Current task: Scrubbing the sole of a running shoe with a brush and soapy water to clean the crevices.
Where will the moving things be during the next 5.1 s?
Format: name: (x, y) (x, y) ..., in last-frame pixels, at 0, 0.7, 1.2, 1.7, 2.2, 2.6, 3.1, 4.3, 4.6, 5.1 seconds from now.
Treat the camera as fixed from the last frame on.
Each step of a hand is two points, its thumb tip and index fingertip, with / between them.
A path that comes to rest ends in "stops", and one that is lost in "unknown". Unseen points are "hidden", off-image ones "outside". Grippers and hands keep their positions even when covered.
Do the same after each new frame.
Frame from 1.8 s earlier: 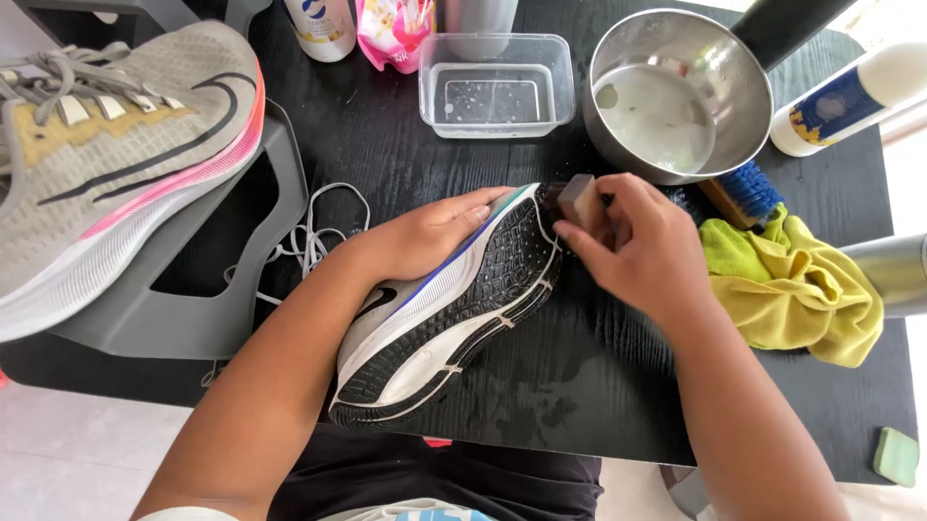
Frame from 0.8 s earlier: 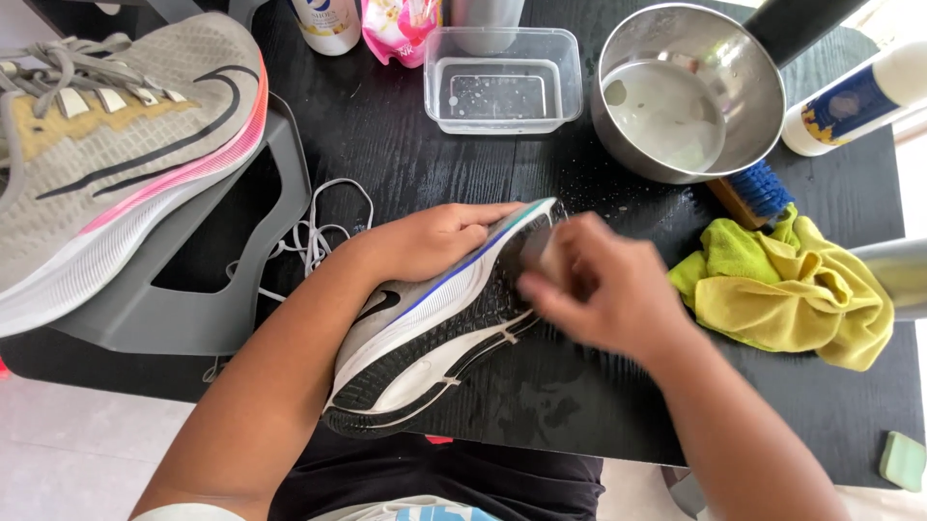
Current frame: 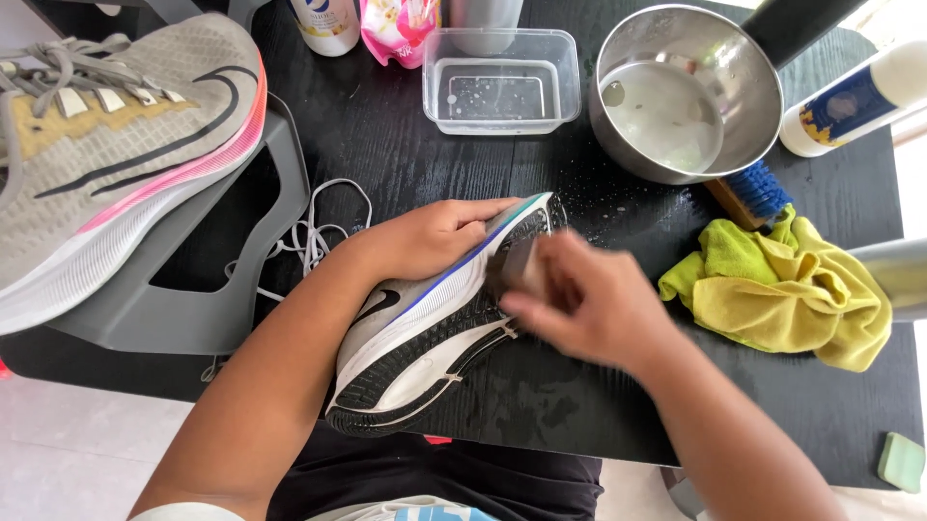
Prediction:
wooden brush with dark bristles: (517, 271) (563, 232) (576, 216) (566, 230) (540, 272) (550, 268) (538, 272) (566, 249) (559, 232) (581, 217)
right hand: (509, 306)/(532, 263) (548, 271)/(576, 228) (560, 254)/(598, 222) (549, 270)/(583, 227) (529, 312)/(553, 264) (539, 308)/(562, 257) (519, 308)/(546, 260) (549, 282)/(568, 237) (551, 260)/(574, 228) (571, 240)/(603, 212)

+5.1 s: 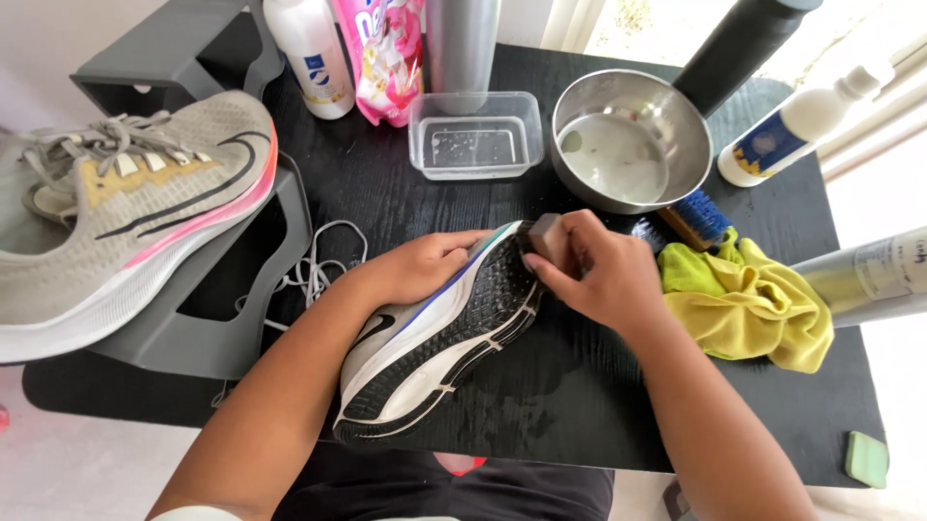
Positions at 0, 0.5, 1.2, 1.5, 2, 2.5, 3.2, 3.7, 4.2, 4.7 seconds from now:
wooden brush with dark bristles: (546, 243) (558, 231) (554, 224) (522, 281) (507, 312) (536, 256) (527, 268) (544, 255) (560, 255) (544, 268)
right hand: (539, 263)/(564, 238) (546, 252)/(580, 230) (541, 238)/(573, 217) (503, 307)/(523, 269) (488, 346)/(510, 302) (531, 255)/(557, 256) (515, 283)/(530, 273) (538, 266)/(543, 240) (548, 267)/(556, 234) (529, 284)/(539, 249)

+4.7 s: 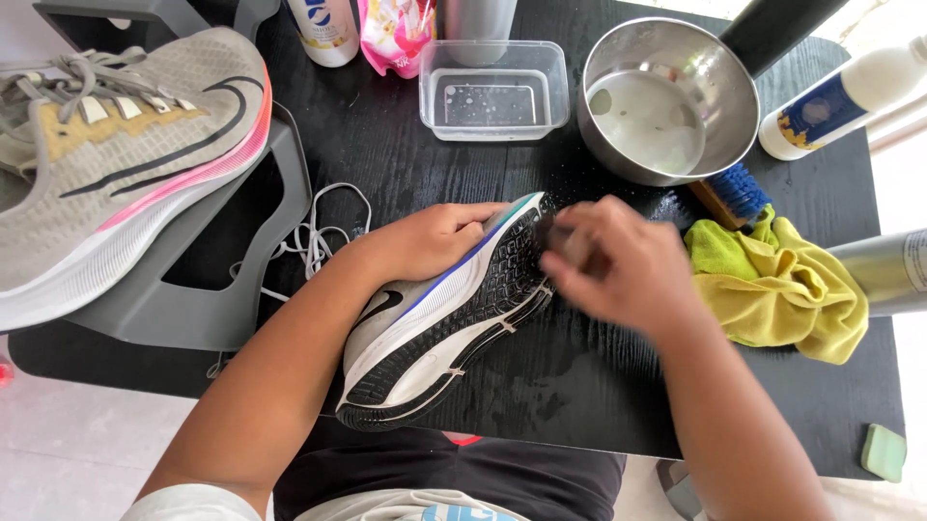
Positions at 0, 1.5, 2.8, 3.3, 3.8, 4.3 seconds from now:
wooden brush with dark bristles: (566, 246) (529, 275) (536, 283) (516, 303) (534, 284) (573, 240)
left hand: (479, 226)/(516, 205) (490, 213)/(523, 208) stops
right hand: (549, 263)/(562, 224) (515, 288)/(523, 274) (520, 298)/(516, 256) (500, 322)/(522, 314) (524, 306)/(527, 275) (557, 259)/(572, 220)

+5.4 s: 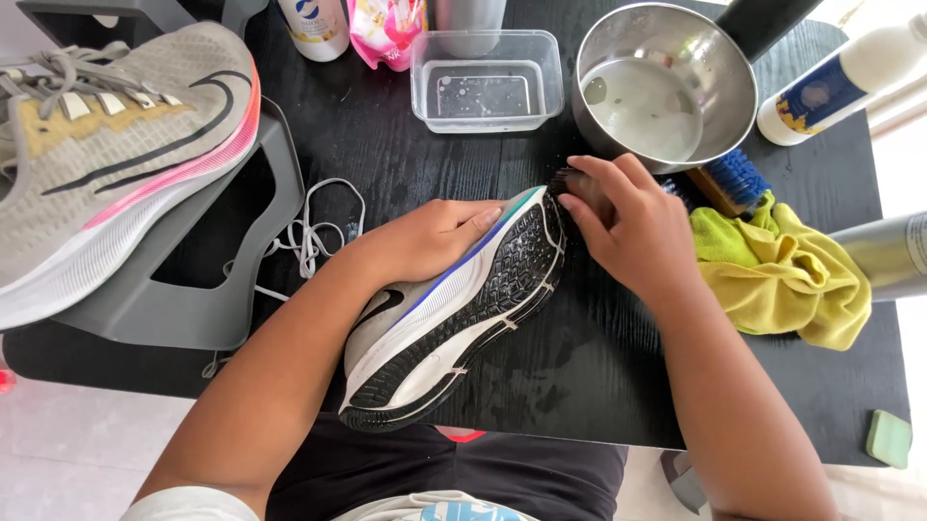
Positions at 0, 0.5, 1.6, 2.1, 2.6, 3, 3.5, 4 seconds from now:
wooden brush with dark bristles: (579, 195) (522, 290) (563, 229) (549, 240) (553, 236) (560, 236) (580, 203) (589, 211)
right hand: (565, 198)/(575, 159) (507, 302)/(500, 262) (548, 223)/(561, 212) (541, 239)/(562, 242) (546, 232)/(559, 226) (550, 228)/(549, 195) (563, 202)/(565, 170) (576, 200)/(576, 170)

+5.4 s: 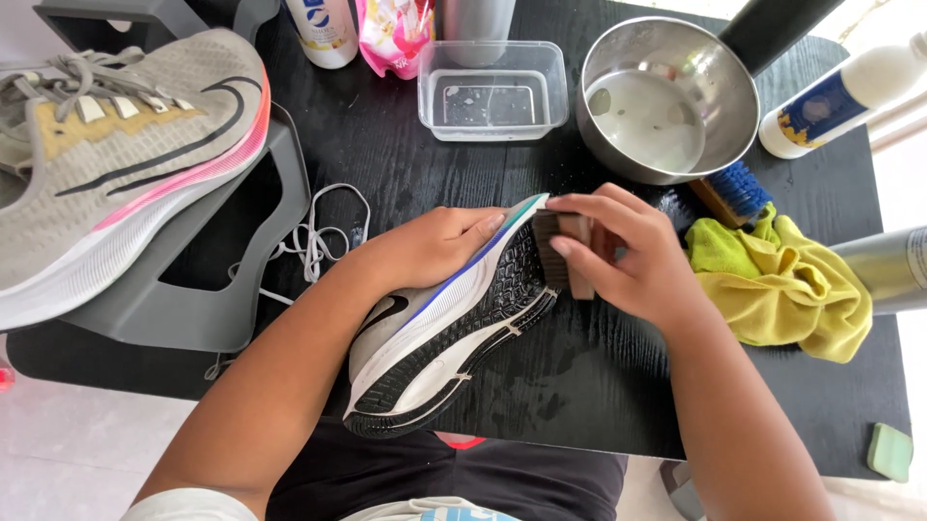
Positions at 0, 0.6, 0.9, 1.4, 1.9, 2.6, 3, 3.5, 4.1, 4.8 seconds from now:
wooden brush with dark bristles: (566, 250) (591, 220) (564, 251) (575, 239) (591, 229) (550, 260) (547, 252) (574, 216) (573, 211) (577, 223)
right hand: (558, 237)/(552, 199) (582, 212)/(583, 176) (549, 243)/(547, 209) (559, 235)/(557, 197) (567, 231)/(571, 192) (536, 255)/(536, 225) (534, 259)/(532, 222) (563, 217)/(583, 164) (574, 212)/(583, 150) (583, 206)/(588, 158)

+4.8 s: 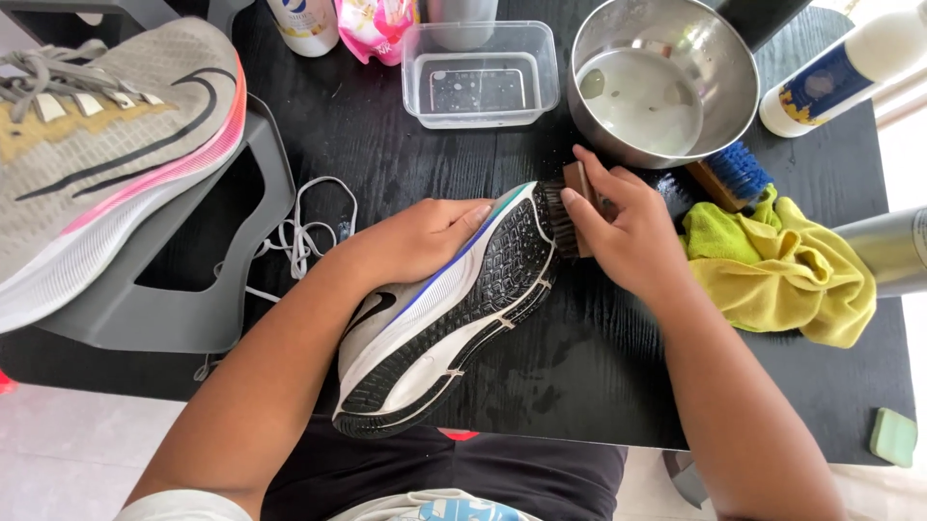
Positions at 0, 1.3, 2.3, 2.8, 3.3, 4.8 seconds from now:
wooden brush with dark bristles: (569, 211) (557, 225) (549, 231) (516, 285) (529, 286) (557, 276)
right hand: (574, 193)/(579, 143) (554, 215)/(550, 162) (540, 244)/(539, 189) (501, 312)/(494, 272) (517, 304)/(503, 266) (545, 293)/(538, 237)

